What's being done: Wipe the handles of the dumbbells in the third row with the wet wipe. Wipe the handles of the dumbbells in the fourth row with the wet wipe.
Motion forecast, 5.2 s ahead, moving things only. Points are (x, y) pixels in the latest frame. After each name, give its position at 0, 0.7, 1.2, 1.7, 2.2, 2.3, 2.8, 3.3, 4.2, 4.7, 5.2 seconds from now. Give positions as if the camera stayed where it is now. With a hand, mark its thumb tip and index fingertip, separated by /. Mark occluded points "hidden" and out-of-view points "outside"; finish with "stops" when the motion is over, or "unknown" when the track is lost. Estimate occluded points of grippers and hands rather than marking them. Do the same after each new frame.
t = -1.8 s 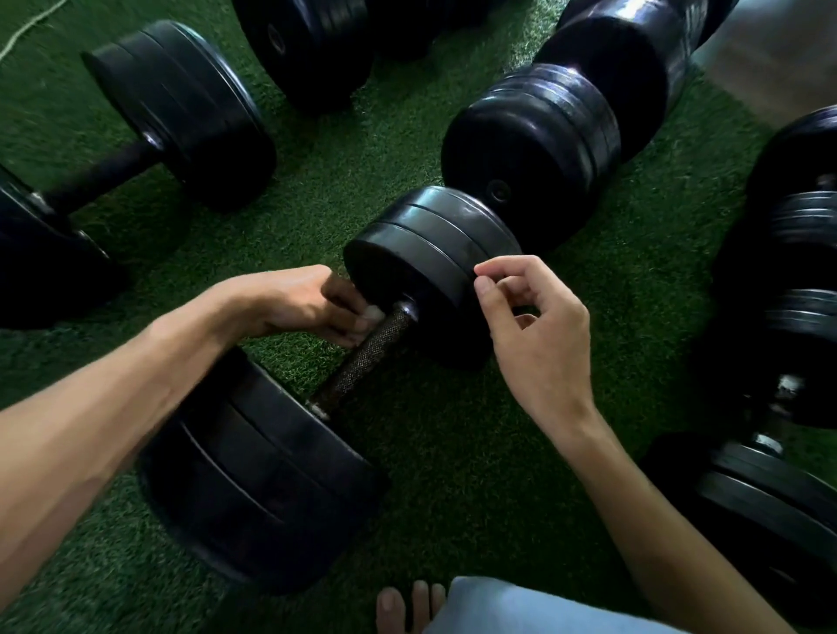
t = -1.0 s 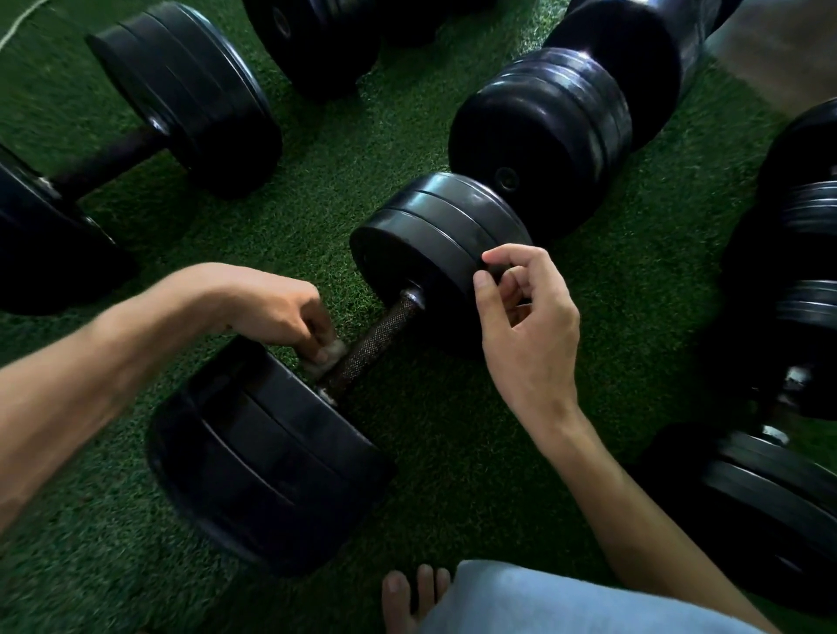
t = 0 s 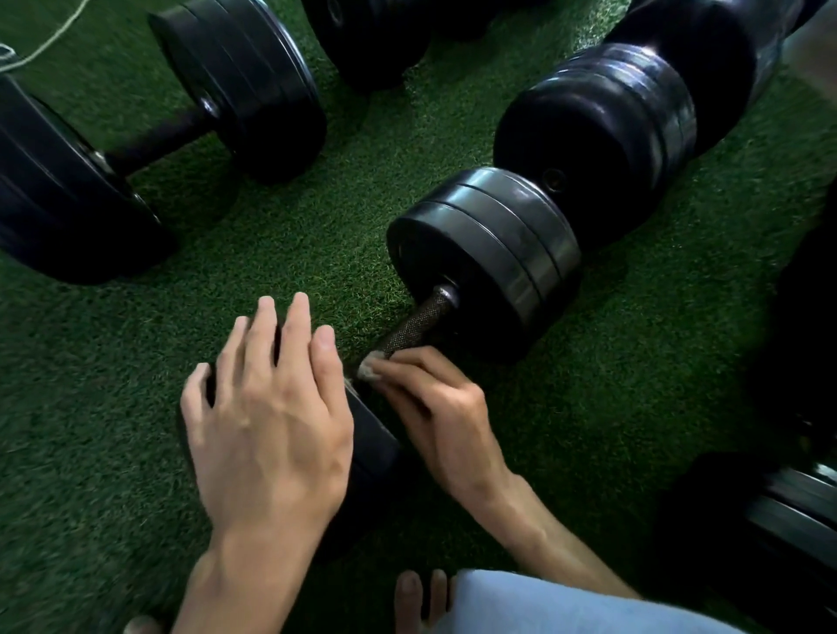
crumpled white wet wipe: (370, 366) (386, 284) (312, 285) (286, 270) (298, 202) (304, 203) (297, 257) (336, 289) (418, 320) (525, 249) hidden
large black dumbbell with dark handle: (400, 340) (362, 305) (338, 275) (309, 248) (290, 230) (291, 231) (315, 253) (358, 290) (403, 350) (384, 345) (384, 345)
left hand: (322, 337)/(300, 305) (235, 251)/(238, 296) (203, 224)/(223, 278) (178, 183)/(195, 240) (164, 151)/(172, 205) (163, 147)/(174, 202) (205, 207)/(183, 216) (252, 248)/(241, 252) (323, 305)/(292, 295) (330, 202)/(308, 229) unknown
right hand: (387, 379)/(381, 357) (399, 297)/(396, 278) (335, 301)/(323, 279) (310, 281)/(296, 264) (313, 217)/(301, 199) (319, 212)/(308, 197) (311, 274)/(297, 257) (358, 298)/(345, 281) (434, 337)/(414, 322) (522, 235)/(511, 264) unknown

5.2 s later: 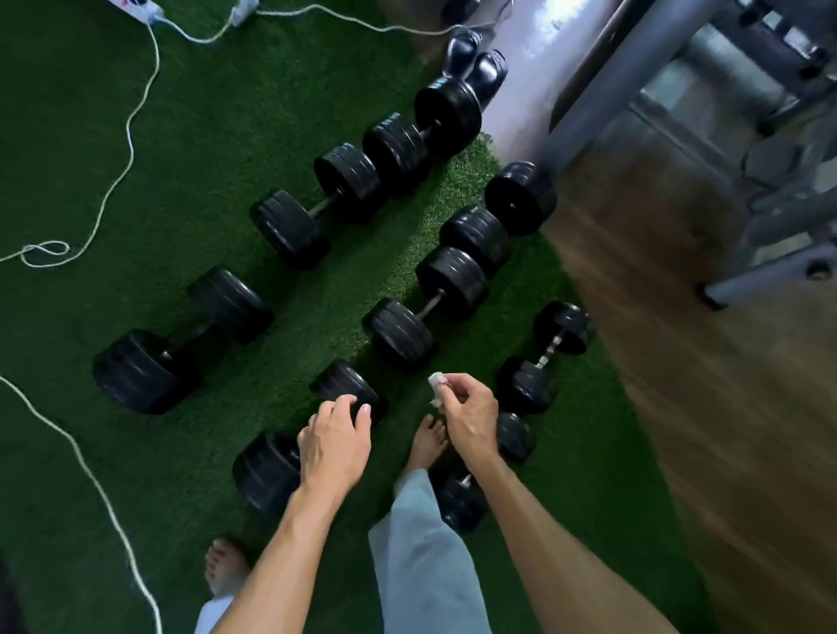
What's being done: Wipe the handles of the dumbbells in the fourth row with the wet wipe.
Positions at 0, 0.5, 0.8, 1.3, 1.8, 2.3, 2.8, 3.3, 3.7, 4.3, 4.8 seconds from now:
crumpled white wet wipe: (437, 384) (479, 322) (455, 297) (406, 313) (415, 322) (413, 319) (408, 319) (402, 312) (411, 314) (404, 313) (420, 328)
black dumbbell with rusty handle: (429, 307) (429, 307) (429, 307) (429, 307) (429, 307) (425, 305) (413, 294) (411, 292) (419, 298) (426, 306) (428, 308)
left hand: (363, 405)/(352, 397) (416, 348)/(405, 346) (418, 318)/(406, 314) (399, 308)/(388, 300) (399, 306)/(388, 299) (392, 298)/(387, 293) (378, 279)/(375, 290) (381, 276)/(377, 280) (393, 292)/(382, 287) (406, 313)/(397, 303) (407, 313)/(397, 304)
right hand: (437, 378)/(435, 383) (481, 320)/(478, 322) (456, 294)/(453, 295) (414, 314)/(409, 309) (424, 325)/(418, 319) (420, 322)/(415, 315) (413, 319)/(408, 314) (405, 312)/(402, 311) (415, 317)/(411, 314) (404, 313)/(404, 314) (426, 334)/(423, 330)

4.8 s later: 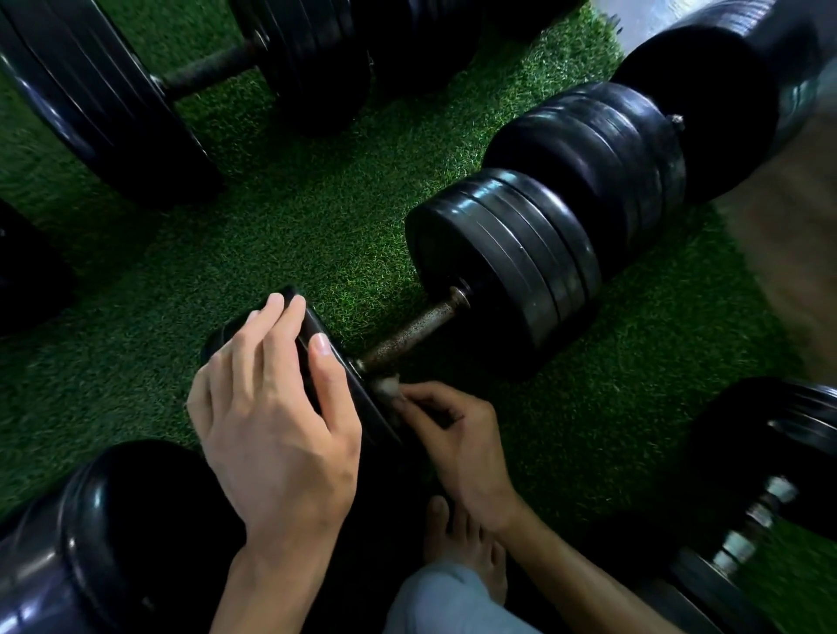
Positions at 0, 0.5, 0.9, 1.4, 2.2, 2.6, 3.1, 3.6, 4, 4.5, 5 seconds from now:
crumpled white wet wipe: (386, 388) (384, 383) (438, 311) (445, 277) (466, 324) (434, 269) (442, 290) (464, 330) (473, 329) (447, 284) (463, 330)
left hand: (310, 340)/(292, 304) (330, 333)/(315, 303) (435, 283)/(439, 281) (449, 280)/(467, 293) (476, 330)/(473, 318) (430, 270)/(426, 262) (460, 291)/(467, 287) (470, 335)/(463, 322) (482, 335)/(475, 317) (423, 274)/(437, 287) (453, 298)/(449, 278)
right hand: (399, 407)/(394, 393) (392, 394)/(389, 386) (471, 315)/(464, 292) (559, 223)/(536, 219) (552, 230)/(532, 223) (557, 235)/(536, 229) (543, 242)/(523, 237) (546, 244)/(526, 239) (547, 244)/(525, 238) (541, 250)/(522, 240) (498, 338)/(497, 306)

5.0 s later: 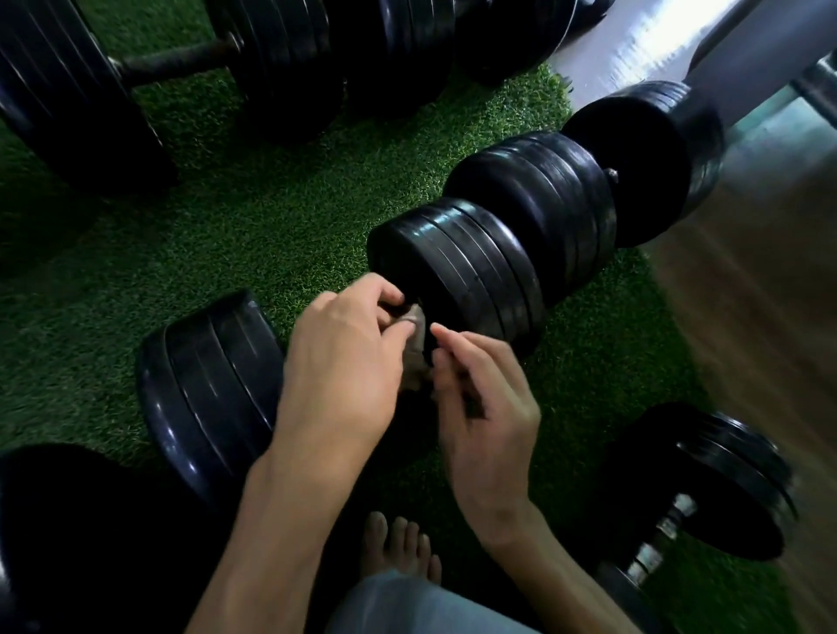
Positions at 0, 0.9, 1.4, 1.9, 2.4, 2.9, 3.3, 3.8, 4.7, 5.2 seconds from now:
crumpled white wet wipe: (413, 342) (337, 392) (337, 395) (334, 399) (377, 371) (396, 364) (387, 360) (394, 323) (395, 310) (357, 324)
left hand: (406, 312)/(404, 292) (299, 293)/(302, 304) (297, 292)/(300, 311) (296, 293)/(300, 313) (295, 296)/(300, 318) (295, 296)/(299, 315) (294, 296)/(297, 315) (402, 317)/(416, 308) (422, 476)/(413, 446) (344, 330)/(356, 336)
right hand: (446, 352)/(447, 322) (339, 389)/(325, 380) (338, 400)/(332, 395) (333, 391)/(321, 390) (382, 370)/(370, 364) (402, 361)/(394, 351) (398, 355)/(387, 345) (404, 318)/(405, 303) (495, 265)/(480, 255) (483, 277)/(471, 266)

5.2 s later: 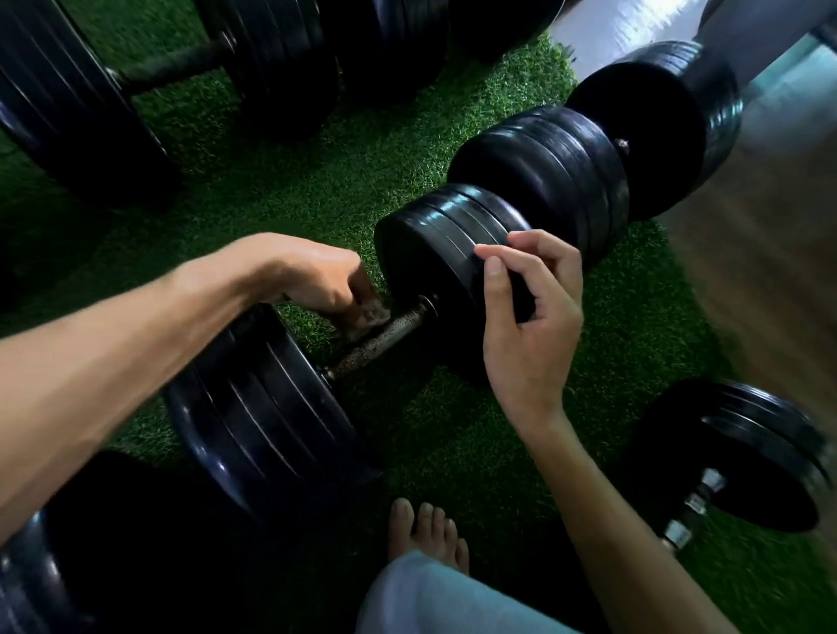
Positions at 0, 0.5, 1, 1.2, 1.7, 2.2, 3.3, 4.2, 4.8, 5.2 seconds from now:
crumpled white wet wipe: (370, 318) (336, 338) (385, 328) (406, 313) (324, 346) (328, 315) (328, 219) (226, 202) (233, 217) (321, 216)
black dumbbell with rusty handle: (379, 342) (379, 342) (379, 342) (379, 342) (371, 335) (353, 311) (314, 253) (279, 200) (284, 207) (303, 242)
left hand: (358, 325)/(369, 329) (316, 337)/(325, 346) (361, 310)/(335, 264) (321, 307)/(319, 294) (280, 290)/(299, 290) (252, 284)/(233, 266) (192, 187)/(195, 199) (134, 99)/(151, 161) (152, 125)/(159, 150) (217, 230)/(189, 197)
right hand: (493, 263)/(480, 253) (447, 320)/(439, 299) (400, 339)/(400, 318) (413, 327)/(422, 299) (350, 371)/(342, 350) (350, 316)/(343, 299) (342, 230)/(336, 211) (263, 219)/(254, 217) (262, 241)/(244, 224) (341, 232)/(337, 222)

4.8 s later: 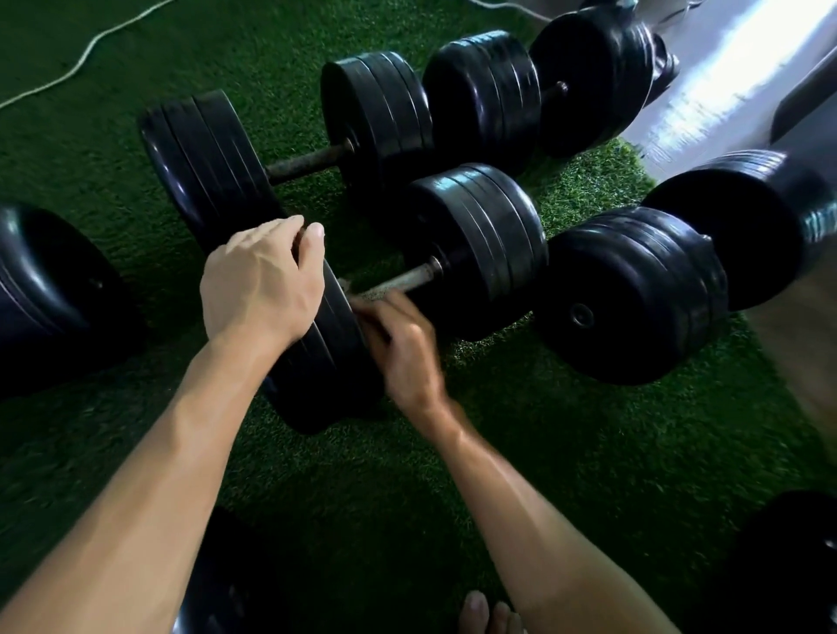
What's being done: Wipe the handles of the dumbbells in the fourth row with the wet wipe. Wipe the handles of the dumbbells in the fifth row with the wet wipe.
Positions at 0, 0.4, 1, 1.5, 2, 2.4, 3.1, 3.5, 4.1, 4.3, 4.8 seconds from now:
crumpled white wet wipe: (349, 293) (426, 296) (424, 378) (450, 416) (537, 375) hidden hidden outside (677, 240) (648, 258) (647, 265)
black dumbbell with rusty handle: (392, 286) (411, 321) (451, 380) (474, 428) (469, 406) stops
left hand: (310, 222)/(303, 237) (356, 312)/(330, 280) (382, 357)/(370, 342) (417, 408)/(398, 384) (424, 395)/(407, 385) unknown
right hand: (371, 316)/(357, 300) (443, 312)/(438, 302) (443, 378)/(433, 369) (468, 427)/(457, 412) (561, 378)/(558, 373) unknown

